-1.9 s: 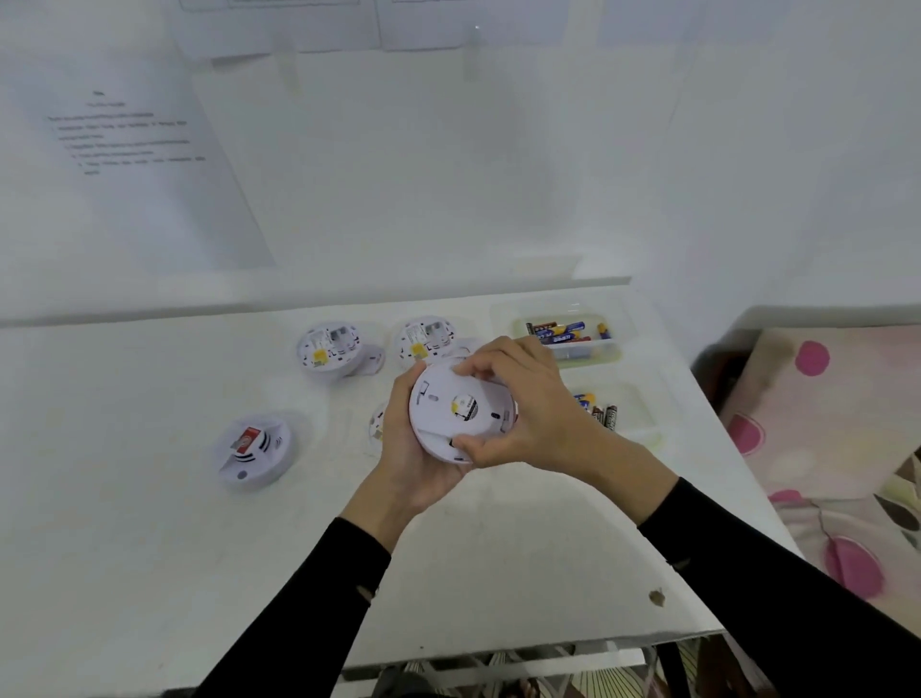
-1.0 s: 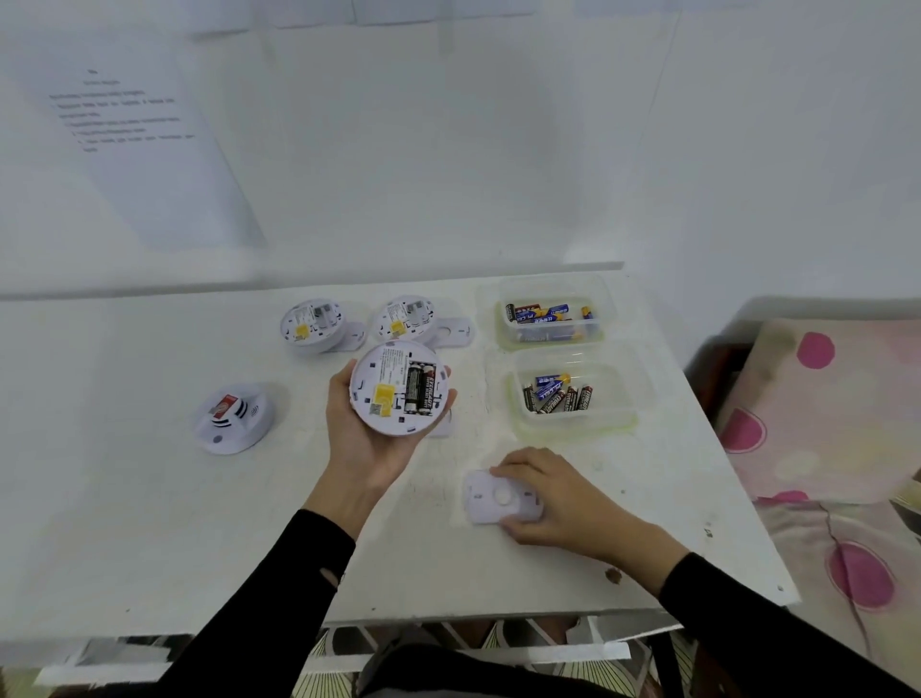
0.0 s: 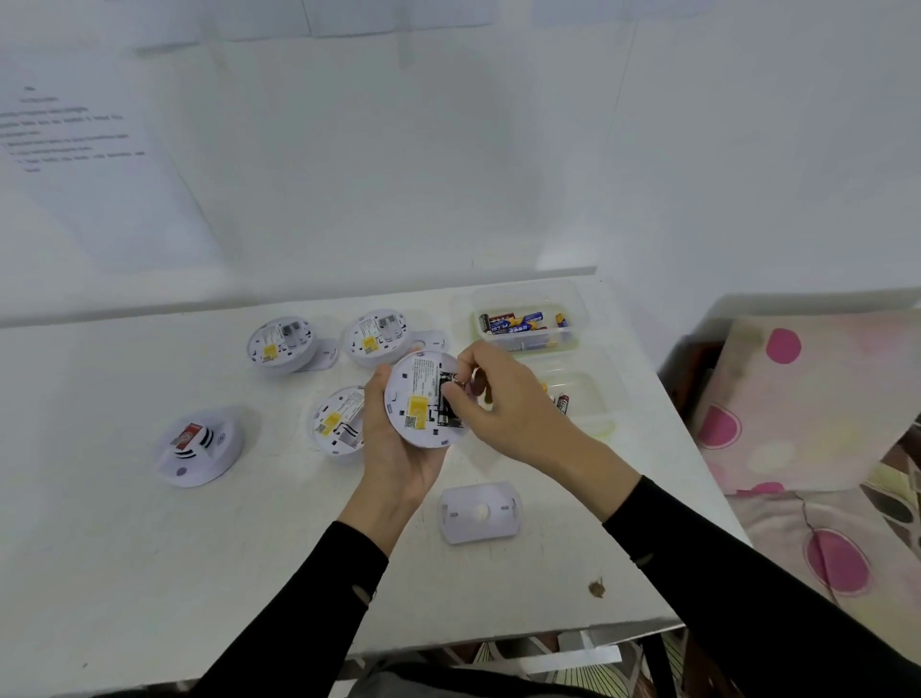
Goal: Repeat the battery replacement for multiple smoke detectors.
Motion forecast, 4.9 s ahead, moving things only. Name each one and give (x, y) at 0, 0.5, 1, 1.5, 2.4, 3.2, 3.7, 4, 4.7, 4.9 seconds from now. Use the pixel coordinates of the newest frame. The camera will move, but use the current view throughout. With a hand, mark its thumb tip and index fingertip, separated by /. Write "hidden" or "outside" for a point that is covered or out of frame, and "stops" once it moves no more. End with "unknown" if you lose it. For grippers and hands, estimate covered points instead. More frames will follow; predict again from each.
white round smoke detector: (427, 399) (420, 393) (432, 391) (439, 396) (435, 387) (410, 396) (360, 404) (212, 374) (105, 343) (135, 349)
white mounting plate: (481, 512) (481, 512) (481, 512) (481, 512) (481, 512) (480, 512) (454, 492) (347, 420) (194, 360) (204, 361)
black AA battery: (459, 399) (539, 397) hidden hidden hidden hidden hidden hidden hidden hidden
black AA battery: (446, 402) (432, 393) (446, 390) (451, 396) (471, 387) hidden hidden hidden hidden hidden
left hand: (392, 364)/(430, 358) (384, 350)/(420, 349) (401, 354)/(425, 336) (412, 361)/(441, 346) (405, 349)/(441, 344) (379, 361)/(417, 355) (321, 376)/(369, 366) (173, 360)/(218, 342) (94, 349)/(101, 357) (117, 353)/(129, 363)
right hand: (450, 387)/(462, 387) (531, 393)/(537, 396) (448, 411)/(440, 368) (458, 421)/(453, 372) (505, 375)/(479, 357) (482, 514)/(469, 497) (462, 520)/(446, 476) (345, 447)/(336, 408) (191, 370)/(200, 345) (195, 372)/(206, 344)

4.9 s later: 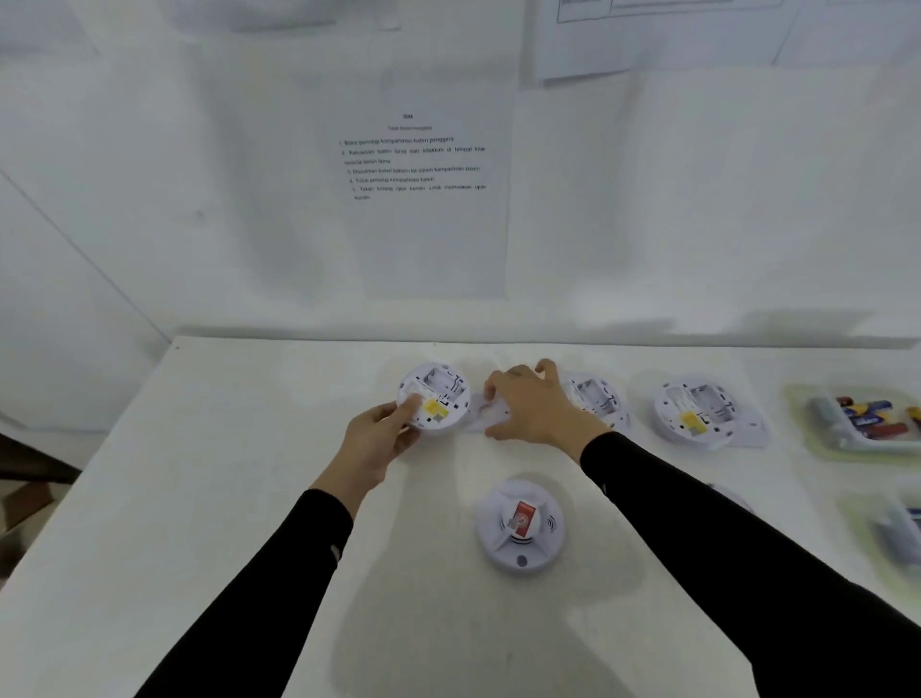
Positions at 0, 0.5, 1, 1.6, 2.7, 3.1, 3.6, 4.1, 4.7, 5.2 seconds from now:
white round smoke detector: (433, 397) (456, 405) stops
white mounting plate: (489, 413) (510, 410) (498, 413) stops
white round smoke detector: (521, 525) (521, 525) (526, 523) (622, 497) (793, 526) (805, 522) (877, 508) (885, 495) (854, 481) (906, 488)
white mounting plate: hidden hidden hidden (632, 497) outside outside stops
blue and yellow AA battery: hidden hidden hidden hidden (845, 551) (860, 552) outside outside outside hidden
black AA battery: hidden hidden hidden hidden (828, 540) (843, 542) (918, 527) outside (890, 494) outside
left hand: (415, 399)/(417, 407) (440, 402)/(436, 415) (564, 588)/(511, 472) (621, 468)/(655, 456) (781, 496)/(812, 478) (804, 497)/(832, 472) (889, 471)/(872, 445) (893, 457)/(885, 433) (862, 450)/(848, 429) (888, 446)/outside
right hand: (490, 428)/(491, 394) (505, 418)/(505, 384) (594, 503)/(563, 489) (657, 515)/(645, 476) outside outside/(912, 650) outside outside outside outside

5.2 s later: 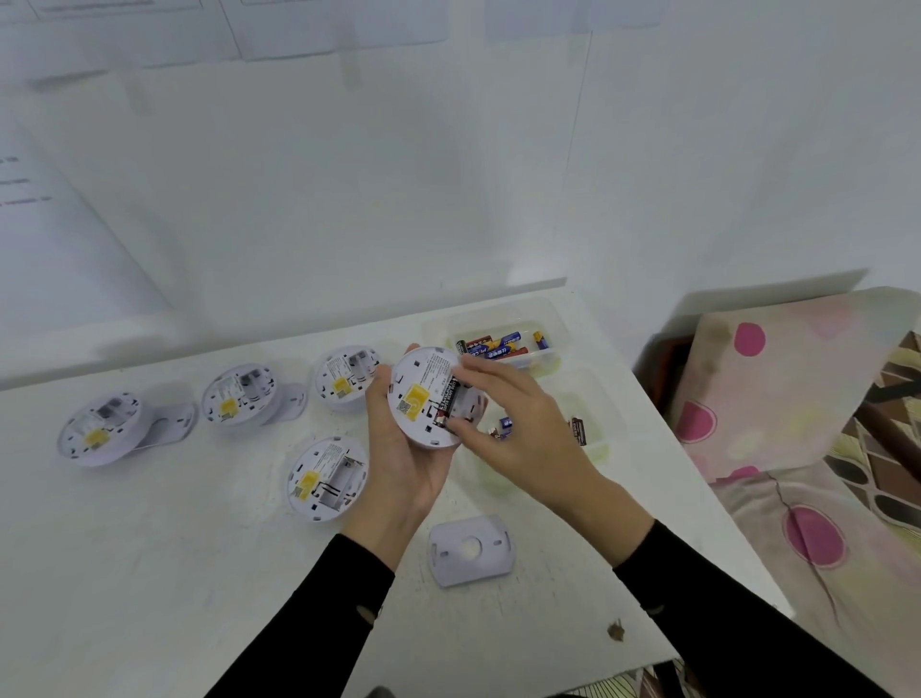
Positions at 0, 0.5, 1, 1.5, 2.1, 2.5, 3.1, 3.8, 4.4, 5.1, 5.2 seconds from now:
white round smoke detector: (435, 397) (445, 399) (440, 399) (431, 400) (409, 402) (373, 423) (389, 397) (407, 381) (411, 381) (410, 374) (409, 371)
white mounting plate: (471, 550) (471, 550) (471, 550) (471, 550) (466, 554) (450, 535) (449, 527) stops
black AA battery: (446, 402) (455, 403) (456, 404) (533, 401) hidden hidden hidden hidden hidden hidden hidden
black AA battery: hidden hidden hidden hidden hidden hidden hidden (482, 324) (429, 373) (423, 368) (420, 365)
left hand: (391, 365)/(433, 351) (404, 369)/(445, 353) (395, 367)/(452, 361) (389, 368)/(436, 361) (364, 379)/(409, 366) (326, 404)/(372, 384) (340, 378)/(384, 359) (365, 358)/(409, 344) (367, 364)/(422, 357) (363, 361)/(403, 344) (359, 359)/(400, 341)
right hand: (454, 420)/(455, 369) (454, 433)/(466, 379) (469, 429)/(441, 418) (525, 376)/(517, 372) (462, 540)/(458, 534) (455, 559)/(449, 551) (485, 330)/(478, 331) (486, 309)/(474, 305) (414, 386)/(416, 382) (413, 390)/(454, 333) (409, 391)/(454, 331)

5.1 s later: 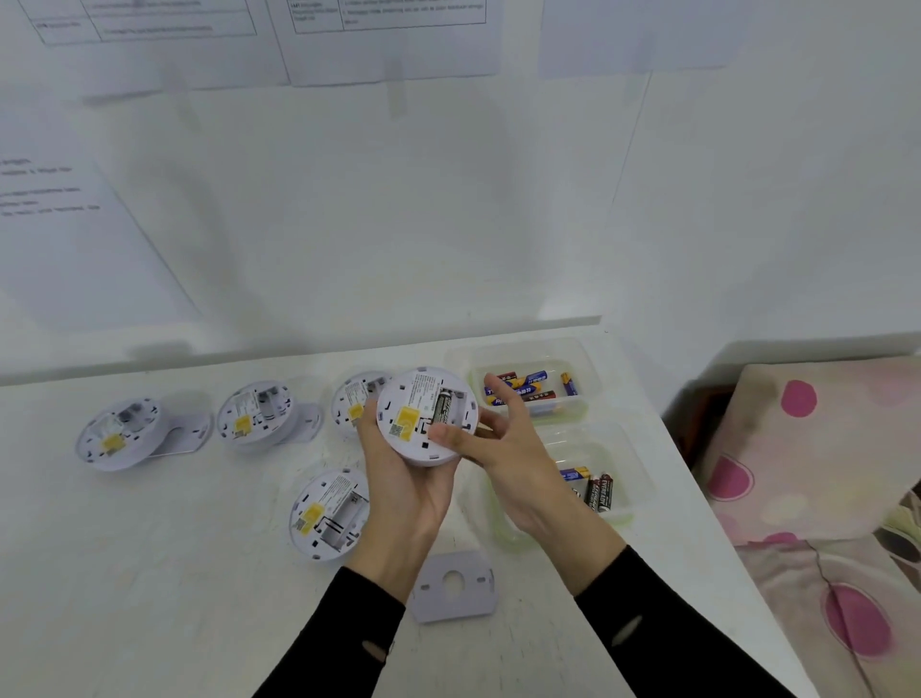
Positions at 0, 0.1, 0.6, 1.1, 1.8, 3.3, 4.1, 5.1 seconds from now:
white round smoke detector: (427, 416) (427, 412) (413, 419) (417, 414) (423, 404) (426, 416) (341, 467) (397, 471)
white mounting plate: (453, 584) (453, 584) (453, 584) (453, 584) (453, 584) (453, 584) (451, 590) (405, 470)
black AA battery: (442, 410) (440, 406) (426, 418) (430, 413) (436, 403) (443, 417) (357, 467) hidden
blue and yellow AA battery: hidden hidden hidden (505, 388) (465, 379) (458, 421) (374, 471) hidden
left hand: (380, 399)/(423, 382) (376, 396)/(421, 379) (365, 400)/(400, 383) (372, 396)/(405, 379) (381, 381)/(422, 363) (379, 393)/(424, 376) (293, 445)/(337, 419) (343, 442)/(405, 421)
right hand: (428, 437)/(477, 375) (424, 438)/(478, 372) (468, 363)/(480, 344) (517, 382)/(515, 381) (480, 360)/(470, 339) (437, 438)/(446, 402) (443, 629)/(430, 580) (381, 506)/(384, 427)

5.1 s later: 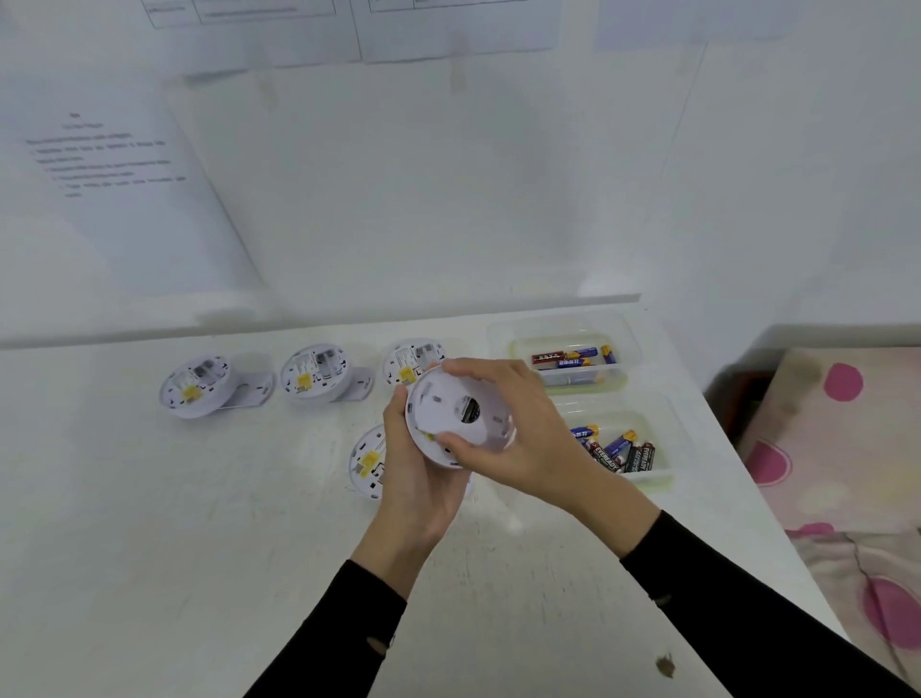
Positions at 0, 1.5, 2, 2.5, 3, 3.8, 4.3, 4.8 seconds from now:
white round smoke detector: (453, 416) (450, 398) (354, 456) (196, 476) (215, 477) (230, 472) stops
white round smoke detector: (371, 462) (371, 462) (371, 462) (371, 462) (371, 462) (382, 464) (377, 465) (366, 442)
left hand: (406, 387)/(460, 372) (425, 401)/(427, 380) (324, 421)/(355, 422) (163, 479)/(174, 457) (194, 515)/(199, 462) (226, 517)/(186, 449) (235, 506)/(184, 464) (357, 428)/(356, 408)
right hand: (444, 439)/(448, 369) (482, 390)/(482, 370) (383, 479)/(357, 437) (279, 507)/(247, 486) (314, 480)/(294, 464) (364, 516)/(426, 434) (350, 510)/(415, 429) (359, 489)/(389, 406)

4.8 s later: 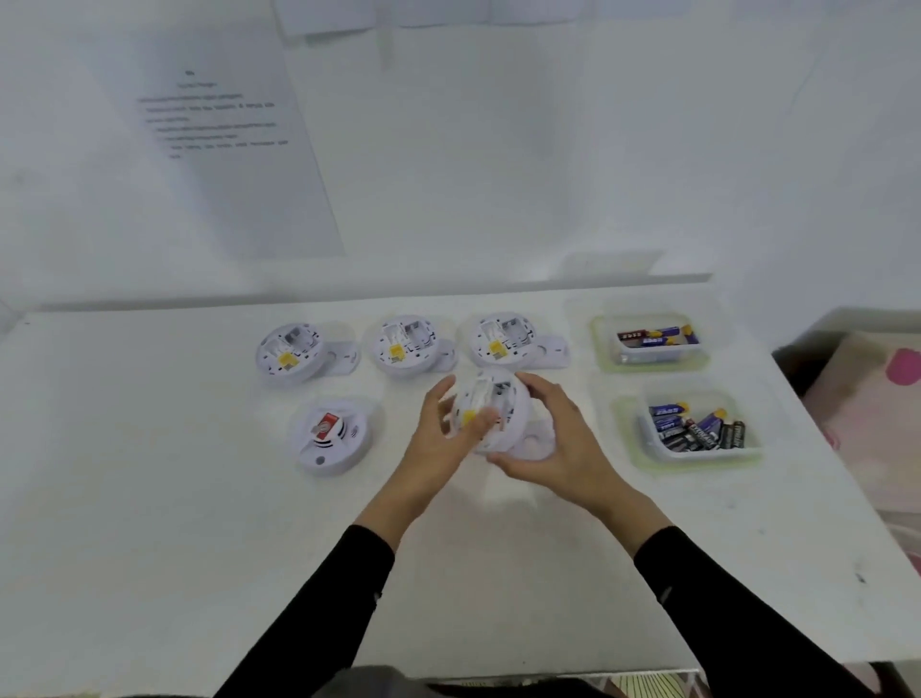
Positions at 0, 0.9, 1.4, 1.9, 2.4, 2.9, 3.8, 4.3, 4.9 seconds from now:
white round smoke detector: (489, 410) (569, 356) (581, 352) (573, 350) (584, 351) (581, 354) (573, 350) (563, 352) (563, 352)
red AA battery: (632, 335) (632, 335) (625, 332) (664, 323) (622, 353) (625, 348) (591, 352) (581, 353) (580, 353)
blue and yellow AA battery: hidden hidden hidden hidden (686, 335) hidden hidden (630, 346) (628, 342)
left hand: (495, 397)/(466, 377) (545, 326)/(572, 318) (555, 322)/(585, 311) (545, 321)/(575, 309) (544, 330)/(600, 318) (548, 333)/(588, 324) (542, 330)/(581, 316) (534, 330)/(570, 319) (534, 330)/(567, 321)
right hand: (489, 454)/(512, 376) (643, 332)/(635, 322) (639, 330)/(630, 331) (667, 324)/(662, 304) (614, 376)/(611, 370) (602, 371)/(621, 332) (599, 339)/(623, 307) (632, 345)/(630, 348) (635, 334)/(638, 332)

